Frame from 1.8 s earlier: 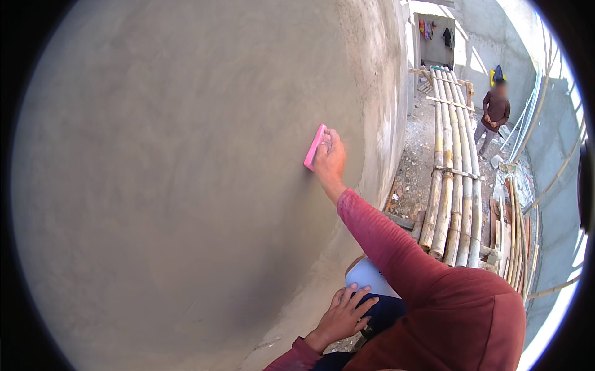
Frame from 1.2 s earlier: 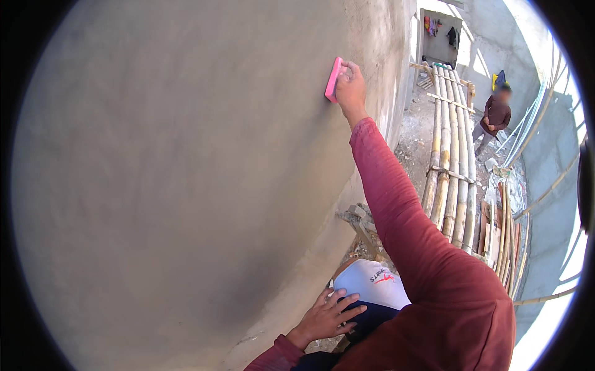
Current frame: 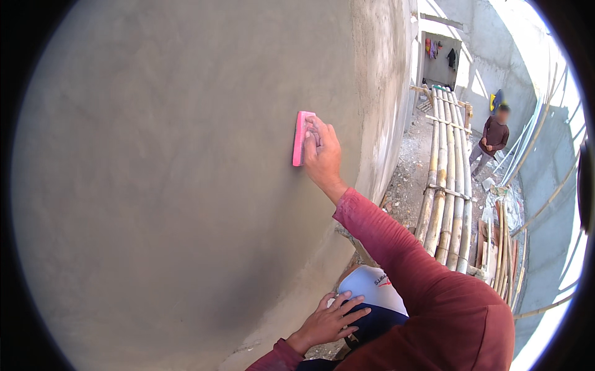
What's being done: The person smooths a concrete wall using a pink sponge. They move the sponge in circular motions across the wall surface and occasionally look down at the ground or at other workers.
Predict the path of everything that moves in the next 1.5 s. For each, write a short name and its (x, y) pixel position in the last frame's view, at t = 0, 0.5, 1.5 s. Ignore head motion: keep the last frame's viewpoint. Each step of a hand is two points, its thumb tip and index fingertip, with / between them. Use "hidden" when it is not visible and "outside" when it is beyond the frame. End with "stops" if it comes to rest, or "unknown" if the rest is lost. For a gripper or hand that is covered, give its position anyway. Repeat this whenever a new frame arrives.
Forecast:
pink sponge float: (303, 139) (340, 88) (305, 49)
right hand: (321, 126)/(319, 110) (349, 88)/(348, 76) (327, 42)/(326, 32)

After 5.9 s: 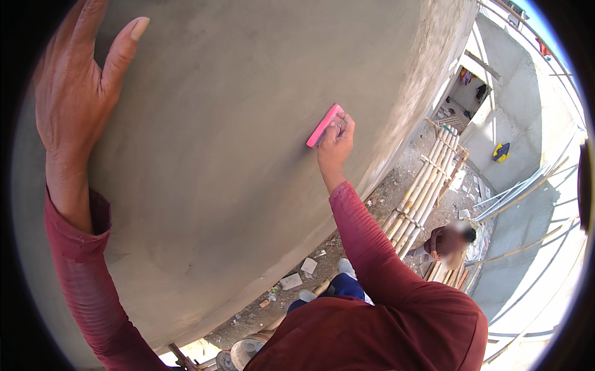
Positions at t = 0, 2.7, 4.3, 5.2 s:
pink sponge float: (325, 126) (324, 99) (296, 127) (320, 115)
right hand: (323, 125)/(329, 115) (333, 94)/(336, 81) (300, 127)/(302, 114) (326, 116)/(328, 104)

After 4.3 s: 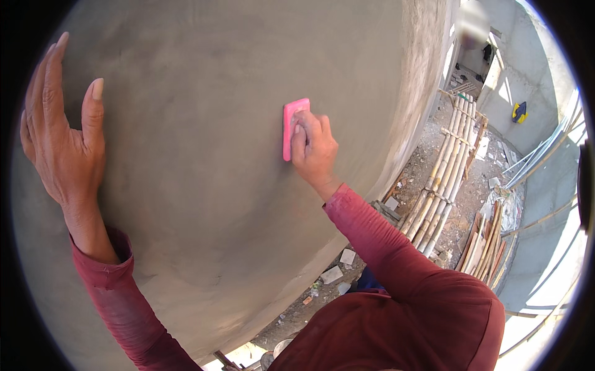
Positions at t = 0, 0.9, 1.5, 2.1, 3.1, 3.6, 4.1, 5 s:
pink sponge float: (296, 129) (318, 111) (299, 121) (352, 52) (286, 114) (335, 51) (356, 22) (286, 24)
right hand: (301, 128)/(299, 114) (325, 111)/(324, 98) (314, 108)/(311, 95) (361, 46)/(362, 35) (303, 101)/(299, 83) (344, 45)/(344, 31) (367, 15)/(365, 5) (295, 30)/(288, 13)

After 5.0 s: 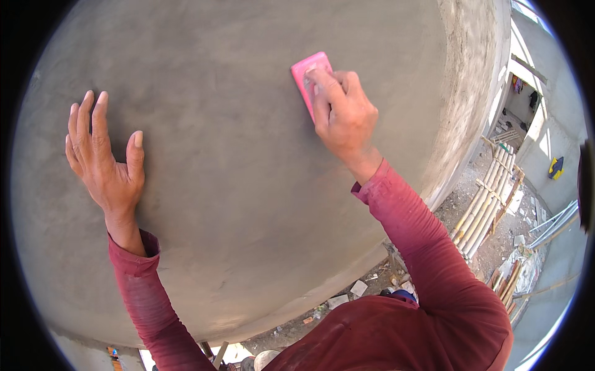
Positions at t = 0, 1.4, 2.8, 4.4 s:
pink sponge float: (312, 85) (407, 79) (368, 95) (409, 129)
right hand: (322, 91)/(314, 76) (411, 82)/(416, 70) (373, 94)/(371, 83) (416, 122)/(420, 114)

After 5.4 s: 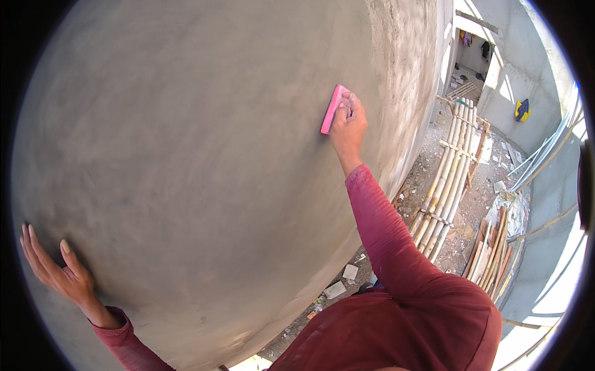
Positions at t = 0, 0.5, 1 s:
pink sponge float: (334, 109) (283, 127) (333, 63)
right hand: (339, 100)/(341, 88) (289, 122)/(281, 109) (343, 60)/(341, 48)

